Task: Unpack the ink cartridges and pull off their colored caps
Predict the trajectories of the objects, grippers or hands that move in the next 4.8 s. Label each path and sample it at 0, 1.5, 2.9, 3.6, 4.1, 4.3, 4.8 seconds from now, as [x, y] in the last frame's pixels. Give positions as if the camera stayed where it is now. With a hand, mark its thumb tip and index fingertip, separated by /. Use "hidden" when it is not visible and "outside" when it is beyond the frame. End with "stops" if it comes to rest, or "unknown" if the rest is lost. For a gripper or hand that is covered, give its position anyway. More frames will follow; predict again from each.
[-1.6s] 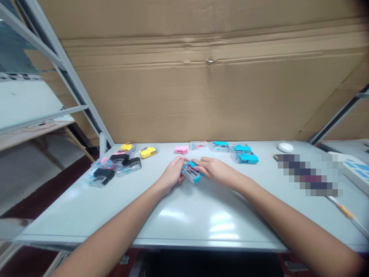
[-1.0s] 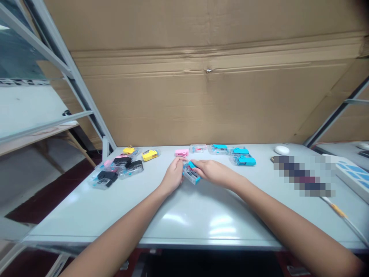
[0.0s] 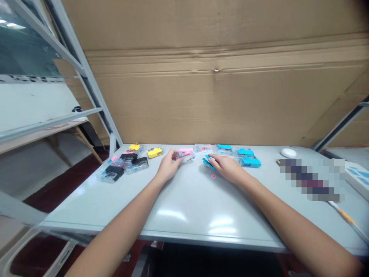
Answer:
clear ink cartridge: [186, 156] [202, 156] stops
blue cartridge cap: [208, 162] [198, 168] [200, 166] [201, 165] [202, 162] stops
left hand: [183, 158]/[181, 156] [190, 147]/[192, 147] [196, 162]/[194, 174] [199, 168]/[194, 176] [203, 167]/[200, 166] [205, 168]/[203, 159] [205, 168]/[204, 161]
right hand: [209, 160]/[208, 161] [208, 158]/[207, 154] [205, 169]/[202, 163] [206, 174]/[204, 171] stops

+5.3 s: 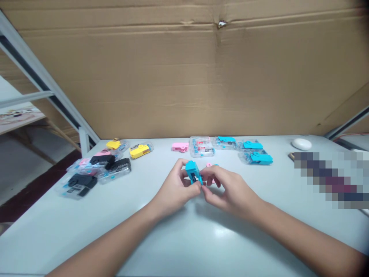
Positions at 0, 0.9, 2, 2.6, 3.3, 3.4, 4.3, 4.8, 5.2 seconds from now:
blue cartridge cap: [193, 172] [187, 173] [177, 163] [180, 162] [183, 157] [184, 154] [181, 150] [181, 148] hidden
small pink ring: [212, 180] [212, 180] [212, 180] [209, 168] stops
left hand: [205, 183]/[196, 172] [196, 180]/[198, 172] [181, 162]/[176, 159] [184, 164]/[180, 148] [189, 156]/[184, 142] [189, 153]/[184, 142] [184, 156]/[183, 142] [183, 152]/[183, 142] [198, 155]/[198, 139]
right hand: [206, 189]/[203, 182] [202, 181]/[201, 189] [217, 174]/[216, 170] [212, 171]/[208, 168] [212, 170]/[210, 168] [211, 170]/[210, 168] [212, 166]/[210, 166] [217, 162]/[214, 164] [223, 156]/[219, 159]

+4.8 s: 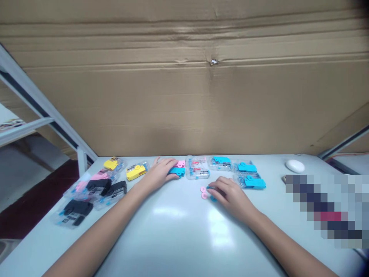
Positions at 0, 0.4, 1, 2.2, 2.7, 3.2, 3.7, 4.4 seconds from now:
clear ink cartridge: [220, 165] [220, 165] [215, 163] [200, 213] [186, 218] [186, 210] [183, 202] [188, 195]
blue cartridge cap: [221, 160] [221, 160] [218, 160] [210, 201] [198, 206] [197, 199] [204, 205] [203, 212]
left hand: [179, 175]/[179, 163] [193, 181]/[193, 162] [203, 175]/[198, 161] [194, 195]/[196, 202] [187, 200]/[194, 200] [186, 198]/[191, 199] [178, 190]/[181, 190] [181, 191]/[179, 194]
right hand: [211, 189]/[208, 190] [217, 183]/[214, 184] [219, 170]/[216, 156] [206, 209]/[203, 198] [198, 214]/[197, 202] [200, 208]/[195, 193] [209, 210]/[202, 195] [201, 216]/[202, 200]

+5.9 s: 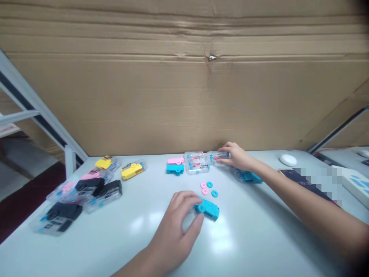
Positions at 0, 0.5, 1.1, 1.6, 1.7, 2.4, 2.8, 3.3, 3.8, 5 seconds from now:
blue cartridge cap: [208, 209] [209, 207] [212, 212] [212, 201] [214, 200] [211, 216] [212, 221] [215, 217] [214, 216] [213, 231]
left hand: [201, 215]/[205, 205] [201, 217]/[205, 200] [202, 214]/[206, 204] [203, 210]/[199, 189] [206, 213]/[205, 206] [207, 221]/[202, 228] [205, 227]/[201, 233] [205, 229]/[203, 228] [201, 228]/[199, 226] [207, 231]/[210, 232]
right hand: [217, 159]/[218, 152] [214, 158]/[211, 151] [212, 202]/[208, 192] [215, 203]/[205, 189] [218, 200]/[207, 190] [214, 215]/[209, 200] [211, 226]/[208, 209] [216, 230]/[207, 213] [213, 230]/[205, 217] [211, 232]/[204, 234]

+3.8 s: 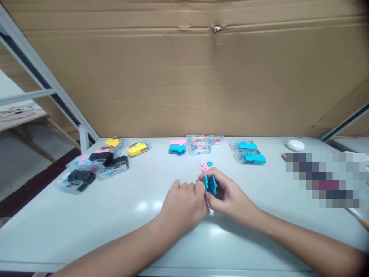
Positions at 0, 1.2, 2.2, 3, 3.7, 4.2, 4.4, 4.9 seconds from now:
blue cartridge cap: [210, 185] [207, 194] [225, 163] [219, 166] [220, 179] [225, 182] [231, 179] [233, 172]
small blue ring: hidden hidden [205, 175] [204, 172] [205, 173] [207, 172] [213, 169] [218, 160]
left hand: [198, 196]/[196, 196] [203, 198]/[205, 199] [205, 178]/[202, 175] [206, 175]/[202, 163] [197, 165]/[204, 160] [196, 169]/[206, 164] [196, 170]/[206, 163] [200, 172]/[203, 164]
right hand: [208, 196]/[201, 184] [205, 196]/[197, 192] [222, 168]/[221, 162] [212, 168]/[214, 166] [216, 177]/[206, 171] [222, 180]/[209, 175] [230, 179]/[216, 174] [232, 171]/[222, 165]

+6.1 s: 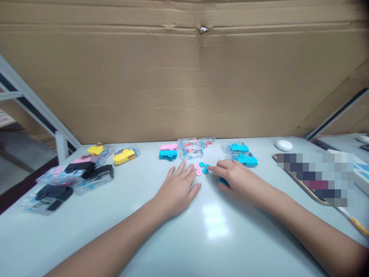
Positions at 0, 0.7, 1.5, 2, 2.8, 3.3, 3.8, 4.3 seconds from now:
blue cartridge cap: [223, 181] [211, 179] [202, 173] [200, 180] [196, 180] [193, 177] [202, 177] [194, 176]
left hand: [200, 184]/[199, 171] [209, 195]/[208, 176] [205, 184]/[205, 183] [203, 182]/[203, 177] [203, 192]/[198, 185] [199, 184]/[196, 180] [202, 192]/[201, 179] [201, 184]/[198, 172]
right hand: [221, 180]/[208, 171] [208, 175]/[208, 167] [212, 179]/[209, 173] [209, 187]/[204, 178] [208, 188]/[203, 188] [205, 188]/[205, 189] [206, 190]/[213, 186] [209, 181]/[210, 181]

